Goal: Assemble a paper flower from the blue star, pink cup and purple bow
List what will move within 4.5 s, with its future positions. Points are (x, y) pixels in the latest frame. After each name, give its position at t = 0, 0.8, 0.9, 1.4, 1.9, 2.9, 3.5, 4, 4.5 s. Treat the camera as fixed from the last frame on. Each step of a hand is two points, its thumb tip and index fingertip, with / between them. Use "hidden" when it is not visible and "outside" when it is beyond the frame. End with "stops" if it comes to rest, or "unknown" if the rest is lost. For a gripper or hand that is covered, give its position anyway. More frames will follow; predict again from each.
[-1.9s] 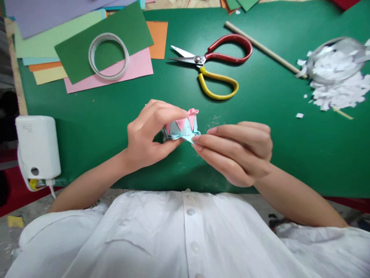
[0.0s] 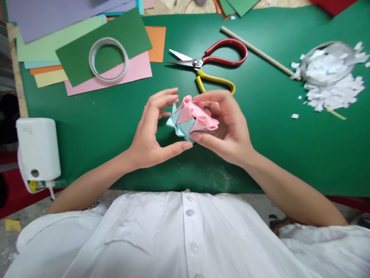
pink and blue folded paper flower: (191, 120) (191, 123) (191, 126) (189, 128) (182, 123) (171, 114) (171, 111) stops
wooden stick: (261, 53) (261, 53) (261, 53) (261, 53) (261, 53) (259, 53) (266, 79) hidden hidden
right hand: (187, 135)/(192, 105) (193, 140)/(198, 98) (193, 142)/(198, 100) (189, 140)/(191, 108) (183, 140)/(181, 104) (262, 59)/(272, 53) unknown

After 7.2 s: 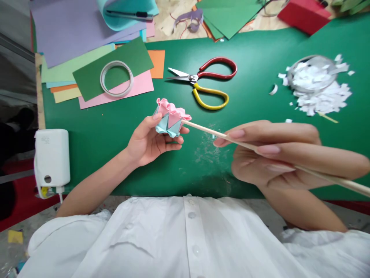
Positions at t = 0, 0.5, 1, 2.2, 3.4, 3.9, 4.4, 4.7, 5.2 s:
pink and blue folded paper flower: (172, 118) (172, 120) (171, 120) (187, 131) (162, 109) (161, 109) (162, 109) (161, 108) (159, 108)
wooden stick: hidden hidden (265, 182) (223, 129) hidden (255, 179) (225, 195) (229, 189) (233, 155)
left hand: (161, 109)/(183, 121) (162, 111)/(183, 122) (163, 109)/(183, 121) (187, 142)/(187, 119) (171, 144)/(157, 95) (175, 144)/(152, 97) (180, 144)/(156, 101) (177, 138)/(149, 97) (171, 137)/(150, 96)

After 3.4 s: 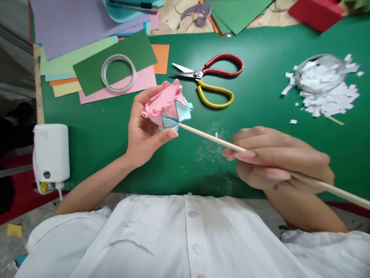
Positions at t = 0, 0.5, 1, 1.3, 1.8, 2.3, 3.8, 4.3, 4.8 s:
pink and blue folded paper flower: (167, 105) (165, 105) (167, 105) (165, 103) (163, 103) (169, 109) (169, 112) (188, 135) (190, 135)
wooden stick: hidden (264, 180) (229, 194) (234, 189) (241, 155) (231, 140) (267, 144) (230, 109) (233, 108)
left hand: (175, 142)/(161, 90) (179, 142)/(156, 92) (184, 142)/(161, 96) (181, 136)/(153, 93) (176, 134)/(155, 91) (175, 133)/(163, 99) (168, 111)/(165, 102) (193, 158)/(192, 127) (189, 150)/(191, 126)

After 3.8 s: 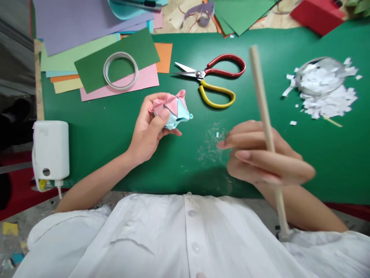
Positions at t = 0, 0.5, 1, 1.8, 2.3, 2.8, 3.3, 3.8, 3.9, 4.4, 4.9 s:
pink and blue folded paper flower: (172, 110) (190, 134) (192, 134) (192, 129) (195, 131) (184, 118) (180, 115) (179, 114) (178, 115) (178, 113) (184, 117)
wooden stick: (270, 144) (232, 109) (235, 108) (242, 105) (243, 108) (337, 55) outside (274, 29) (262, 36) (258, 41) (258, 41)
left hand: (171, 109)/(168, 101) (195, 157)/(194, 126) (191, 149)/(194, 126) (190, 158)/(194, 110) (191, 160)/(196, 113) (185, 136)/(177, 106) (182, 130)/(171, 105) (180, 133)/(169, 101) (180, 133)/(168, 101) (180, 131)/(170, 99) (183, 134)/(176, 101)
right hand: (234, 163)/(224, 151) (196, 146)/(218, 141) (200, 142)/(222, 140) (198, 144)/(220, 152) (200, 143)/(216, 150) (257, 123)/(267, 93) outside/(366, 11) (273, 37)/(266, 34) (261, 40)/(253, 43) (231, 68)/(232, 35) (177, 136)/(183, 98)

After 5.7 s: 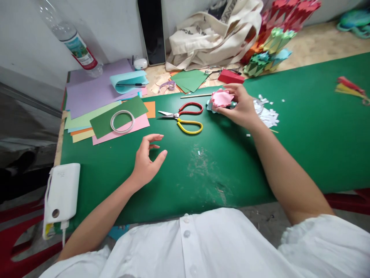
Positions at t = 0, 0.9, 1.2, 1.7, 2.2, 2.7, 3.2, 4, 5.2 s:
purple paper strip: (169, 85) (169, 85) (168, 77) (166, 145) (163, 150) (164, 150) (166, 149) (169, 152) (171, 154)
left hand: (165, 151)/(161, 138) (162, 149)/(160, 139) (161, 149)/(161, 140) (163, 149)/(163, 136) (170, 150)/(167, 150) (170, 146)/(164, 150) (172, 147)/(168, 151) (169, 149)/(167, 150) (172, 153)/(170, 159)
right hand: (213, 109)/(221, 88) (169, 84)/(172, 82) (171, 74)/(170, 77) (170, 145)/(170, 147) (171, 153)/(173, 157) (172, 154)/(176, 159) (174, 146)/(177, 150) (171, 149)/(177, 151) (177, 151)/(171, 148)

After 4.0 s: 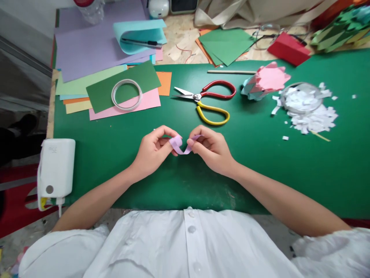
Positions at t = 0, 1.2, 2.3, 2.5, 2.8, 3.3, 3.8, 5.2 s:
left hand: (183, 141)/(179, 141) (187, 148)/(182, 153) (186, 148)/(183, 147) (185, 151)/(185, 148) (186, 152)/(187, 148) (183, 142)/(181, 143) (185, 143)/(184, 141) (188, 145)/(184, 145)
right hand: (185, 141)/(191, 144) (195, 148)/(187, 141) (182, 152)/(186, 150) (180, 155)/(185, 151) (179, 156)/(189, 152) (182, 148)/(188, 148) (185, 144)/(188, 147) (181, 146)/(187, 148)

